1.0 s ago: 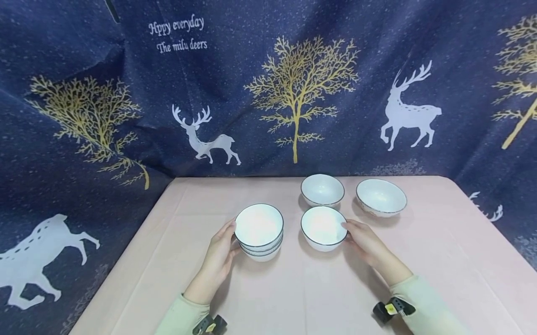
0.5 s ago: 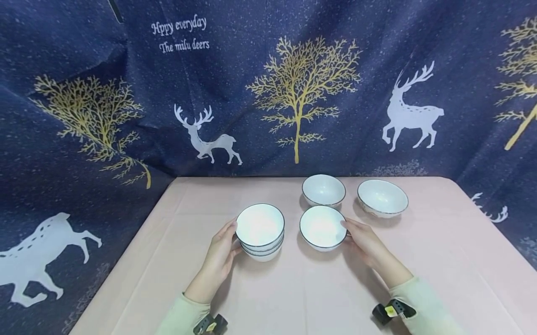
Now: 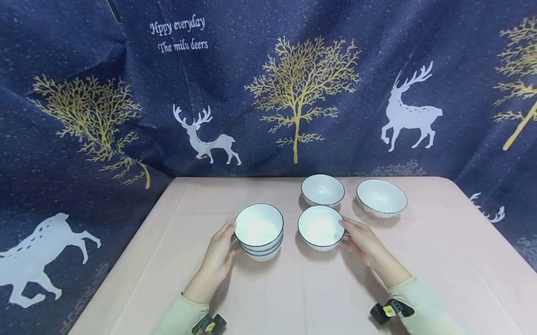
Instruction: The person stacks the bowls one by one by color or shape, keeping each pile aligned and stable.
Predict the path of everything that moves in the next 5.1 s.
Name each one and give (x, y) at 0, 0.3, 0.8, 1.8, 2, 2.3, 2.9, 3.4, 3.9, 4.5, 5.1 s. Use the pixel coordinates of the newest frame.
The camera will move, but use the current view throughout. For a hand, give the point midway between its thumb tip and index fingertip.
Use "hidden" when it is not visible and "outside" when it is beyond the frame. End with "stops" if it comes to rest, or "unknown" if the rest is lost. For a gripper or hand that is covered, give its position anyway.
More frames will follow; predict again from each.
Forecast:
small white bowl with dark rim: (321, 228) (320, 224) (317, 212) (302, 194) (297, 193) (287, 193) (271, 196) (258, 201) (249, 211) (249, 216) (252, 219)
right hand: (341, 221) (340, 217) (338, 206) (320, 190) (317, 188) (308, 187) (293, 188) (279, 191) (270, 198) stops

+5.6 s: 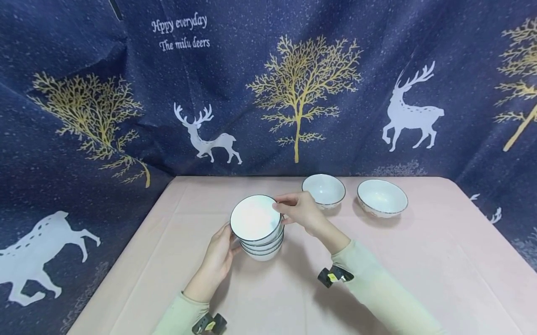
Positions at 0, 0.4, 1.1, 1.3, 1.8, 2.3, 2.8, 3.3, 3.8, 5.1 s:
left hand: (233, 221) (233, 221) (233, 222) (231, 220) (228, 213) (223, 202) (233, 194) (267, 184) (303, 176) (305, 181)
right hand: (273, 203) (276, 207) (282, 208) (287, 207) (297, 205) (305, 202) (318, 195) (330, 188) (341, 181) (351, 170)

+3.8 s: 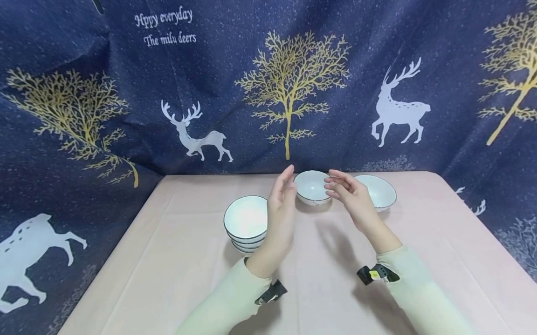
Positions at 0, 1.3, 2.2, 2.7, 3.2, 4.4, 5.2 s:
wide shallow white bowl: (313, 187) (315, 187) (315, 187) (315, 187) (314, 188) (317, 196) (320, 207)
left hand: (293, 174) (295, 179) (297, 193) (298, 194) (298, 196) (299, 203) (299, 213)
right hand: (331, 178) (341, 167) (338, 172) (338, 173) (338, 173) (339, 181) (348, 185)

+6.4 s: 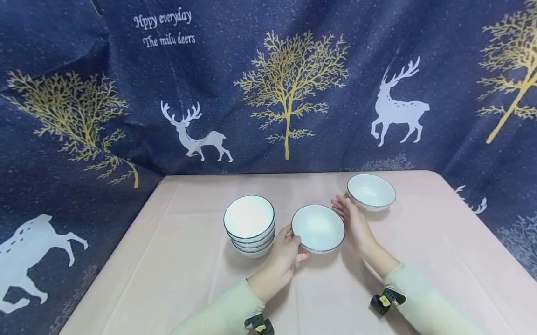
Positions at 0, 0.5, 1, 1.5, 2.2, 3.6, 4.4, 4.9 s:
right hand: (343, 196) (340, 199) (341, 201) (353, 194) (387, 176) (411, 181) (394, 188) (395, 195)

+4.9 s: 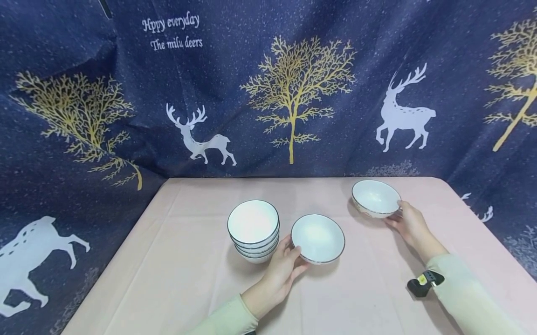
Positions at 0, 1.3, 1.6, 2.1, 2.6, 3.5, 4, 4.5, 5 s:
wide shallow white bowl: (318, 238) (318, 239) (318, 239) (318, 239) (318, 239) (318, 239) (318, 242) (318, 249) (319, 257)
wide shallow white bowl: (376, 198) (374, 199) (370, 199) (363, 198) (357, 197) (343, 202) (333, 208) (323, 218) (319, 227)
right hand: (401, 201) (396, 201) (391, 200) (384, 196) (379, 195) (366, 195) (355, 200) (344, 206) (339, 213)

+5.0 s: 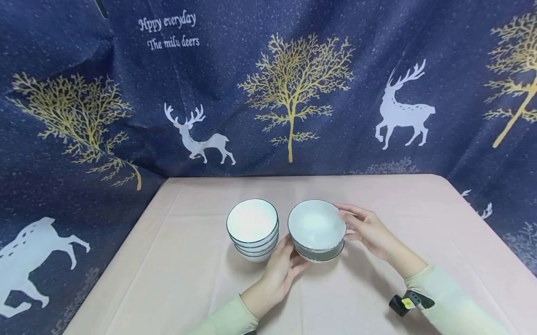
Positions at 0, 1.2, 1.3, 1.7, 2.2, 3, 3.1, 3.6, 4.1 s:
right hand: (338, 211) (336, 214) (336, 214) (337, 215) (338, 217) (339, 221) (339, 221) (340, 221) (343, 221)

